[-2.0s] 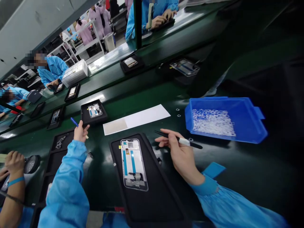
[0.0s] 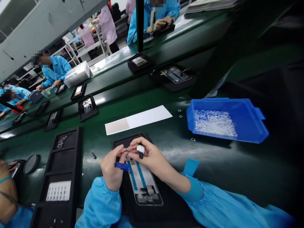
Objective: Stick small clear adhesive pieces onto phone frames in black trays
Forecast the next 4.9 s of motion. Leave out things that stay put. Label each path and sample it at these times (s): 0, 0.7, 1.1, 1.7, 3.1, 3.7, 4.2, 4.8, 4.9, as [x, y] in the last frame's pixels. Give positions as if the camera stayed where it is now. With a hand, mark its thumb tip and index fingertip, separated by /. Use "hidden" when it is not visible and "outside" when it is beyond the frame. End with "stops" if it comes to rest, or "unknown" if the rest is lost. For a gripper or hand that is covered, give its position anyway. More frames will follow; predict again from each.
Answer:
blue pen-shaped tool with cream tip: [122, 167] [100, 170] [104, 164] [111, 154] [120, 145] [124, 144] [129, 146] [140, 162] [140, 161]
black tweezers with white wrap: [141, 149] [142, 155] [141, 151] [146, 153] [147, 145] [147, 145] [147, 146] [153, 142] [156, 140]
left hand: [124, 152]/[123, 146] [97, 165]/[117, 165] [108, 154]/[116, 164] [118, 155]/[111, 151] [129, 146]/[126, 143] [133, 145]/[131, 143] [136, 146]/[135, 145] [128, 155]/[134, 150] [127, 154]/[134, 149]
right hand: [127, 154]/[131, 146] [132, 155]/[129, 153] [129, 157]/[130, 149] [133, 161]/[134, 151] [148, 147]/[139, 143] [148, 147]/[140, 143] [147, 147]/[140, 144] [149, 141]/[144, 141] [151, 139]/[146, 138]

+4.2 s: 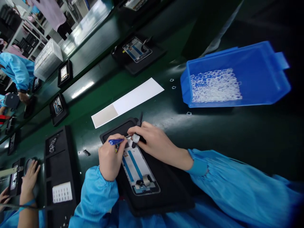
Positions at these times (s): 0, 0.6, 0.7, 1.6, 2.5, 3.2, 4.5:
blue pen-shaped tool with cream tip: [117, 141] [132, 153] [132, 153] [117, 115] [115, 115] [121, 132] [127, 132]
black tweezers with white wrap: [136, 135] [142, 131] [144, 129] [123, 97] [136, 96] [140, 132] [141, 135]
left hand: [124, 140]/[122, 138] [118, 149]/[124, 142] [118, 148]/[124, 141] [111, 118]/[116, 110] [111, 118]/[113, 112] [122, 137]/[122, 142] [125, 139]/[124, 137]
right hand: [137, 136]/[129, 135] [137, 131]/[131, 132] [138, 128]/[133, 129] [114, 98]/[118, 101] [123, 96]/[131, 100] [128, 133]/[136, 137] [130, 135]/[137, 140]

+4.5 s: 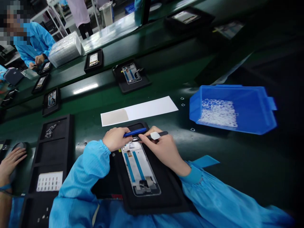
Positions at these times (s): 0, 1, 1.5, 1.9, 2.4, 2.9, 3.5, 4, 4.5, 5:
blue pen-shaped tool with cream tip: [134, 132] [115, 197] [68, 108] [120, 96] [118, 112] [103, 131] [90, 148] [86, 150] [75, 148] [80, 151]
black tweezers with white wrap: [152, 136] [173, 136] [174, 125] [158, 126] [162, 122] [161, 128] [160, 129] [161, 128] [166, 130] [164, 132]
black tray with phone frame: [140, 168] [137, 168] [86, 98] [72, 93] stops
black tray with phone frame: [131, 75] [131, 75] [131, 75] [125, 72] [133, 84] [145, 167] stops
left hand: [131, 138]/[130, 137] [122, 198]/[113, 170] [77, 106]/[76, 106] [115, 100]/[116, 92] [114, 114]/[116, 111] [142, 225]/[137, 204] [88, 150]/[89, 147] [83, 154]/[85, 146] [81, 147]/[81, 144] [82, 152]/[81, 146]
right hand: [141, 134]/[145, 140] [161, 129]/[156, 132] [167, 119]/[157, 113] [152, 121]/[144, 115] [159, 115]/[152, 112] [150, 124]/[150, 116] [148, 126]/[149, 117] [149, 126]/[150, 116] [151, 129]/[151, 119] [148, 131]/[148, 121]

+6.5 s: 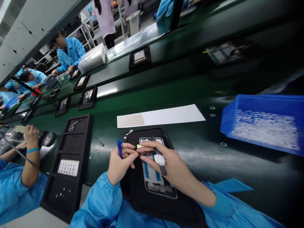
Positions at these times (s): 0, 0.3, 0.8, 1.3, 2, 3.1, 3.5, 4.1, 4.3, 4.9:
blue pen-shaped tool with cream tip: [120, 149] [105, 158] [117, 166] [118, 152] [119, 153] [121, 148] [120, 150] [117, 143] [121, 140] [140, 132]
black tweezers with white wrap: [159, 158] [162, 154] [161, 157] [165, 156] [167, 155] [164, 152] [164, 155] [254, 136] [177, 139] [170, 137]
left hand: [140, 152]/[132, 148] [106, 151]/[124, 156] [123, 158]/[135, 164] [128, 150]/[127, 151] [127, 151]/[128, 152] [129, 147]/[127, 148] [128, 147]/[125, 149] [120, 141]/[120, 142] [133, 140]/[126, 140] [151, 135]/[148, 134]
right hand: [143, 154]/[140, 145] [144, 151]/[143, 142] [143, 154]/[141, 144] [147, 151]/[146, 141] [147, 150]/[147, 141] [148, 152]/[146, 140] [150, 153]/[146, 141] [213, 130]/[214, 118] [176, 139]/[162, 129] [161, 137]/[158, 131]

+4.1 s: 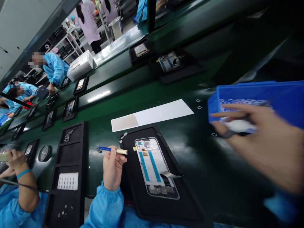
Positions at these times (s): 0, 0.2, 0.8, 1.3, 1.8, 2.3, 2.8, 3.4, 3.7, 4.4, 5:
blue pen-shaped tool with cream tip: [113, 150] [116, 147] [133, 135] [134, 134] [142, 135] [132, 134] [151, 156] [155, 155] [138, 124] stops
black tweezers with white wrap: [237, 126] [169, 137] [163, 136] [163, 137] [163, 137] [164, 138] [162, 141] [175, 130] [157, 107] [146, 108] [156, 105]
left hand: [115, 148]/[115, 148] [127, 145]/[122, 145] [144, 137]/[142, 136] [145, 136]/[142, 135] [150, 137]/[145, 135] [142, 135]/[139, 136] [138, 149]/[143, 145] [141, 148]/[145, 144] [129, 126]/[137, 121] stops
right hand: [201, 124]/[199, 112] [168, 138]/[154, 129] [155, 137]/[151, 132] [156, 138]/[151, 131] [155, 138]/[151, 132] [157, 138]/[151, 135] [155, 140]/[151, 139] [164, 125]/[155, 121] [148, 106]/[145, 110] [140, 110]/[143, 111] [145, 104]/[149, 108]

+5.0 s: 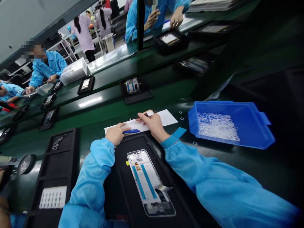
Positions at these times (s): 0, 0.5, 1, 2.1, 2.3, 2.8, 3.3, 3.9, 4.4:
blue pen-shaped tool with cream tip: [131, 132] [133, 141] [135, 142] [138, 142] [138, 143] [110, 160] [85, 177] [79, 124] [98, 163]
black tweezers with white wrap: [147, 115] [161, 146] [161, 146] [160, 148] [159, 150] [178, 149] [179, 140] [155, 141] [153, 142]
black tray with phone frame: [149, 183] [149, 183] [149, 183] [149, 183] [149, 183] [149, 182] [124, 160] [88, 108] [88, 108]
left hand: [122, 133]/[130, 129] [136, 145]/[135, 150] [138, 147]/[135, 152] [138, 150]/[136, 151] [138, 150]/[136, 151] [118, 164]/[118, 159] [98, 172]/[92, 157] [84, 130]/[84, 129] [89, 164]/[94, 160]
right hand: [137, 113]/[141, 117] [146, 144]/[154, 150] [146, 145]/[153, 151] [147, 147]/[154, 153] [147, 148]/[153, 154] [160, 144]/[164, 148] [167, 132]/[156, 126] [147, 138]/[143, 131] [145, 139]/[141, 134]

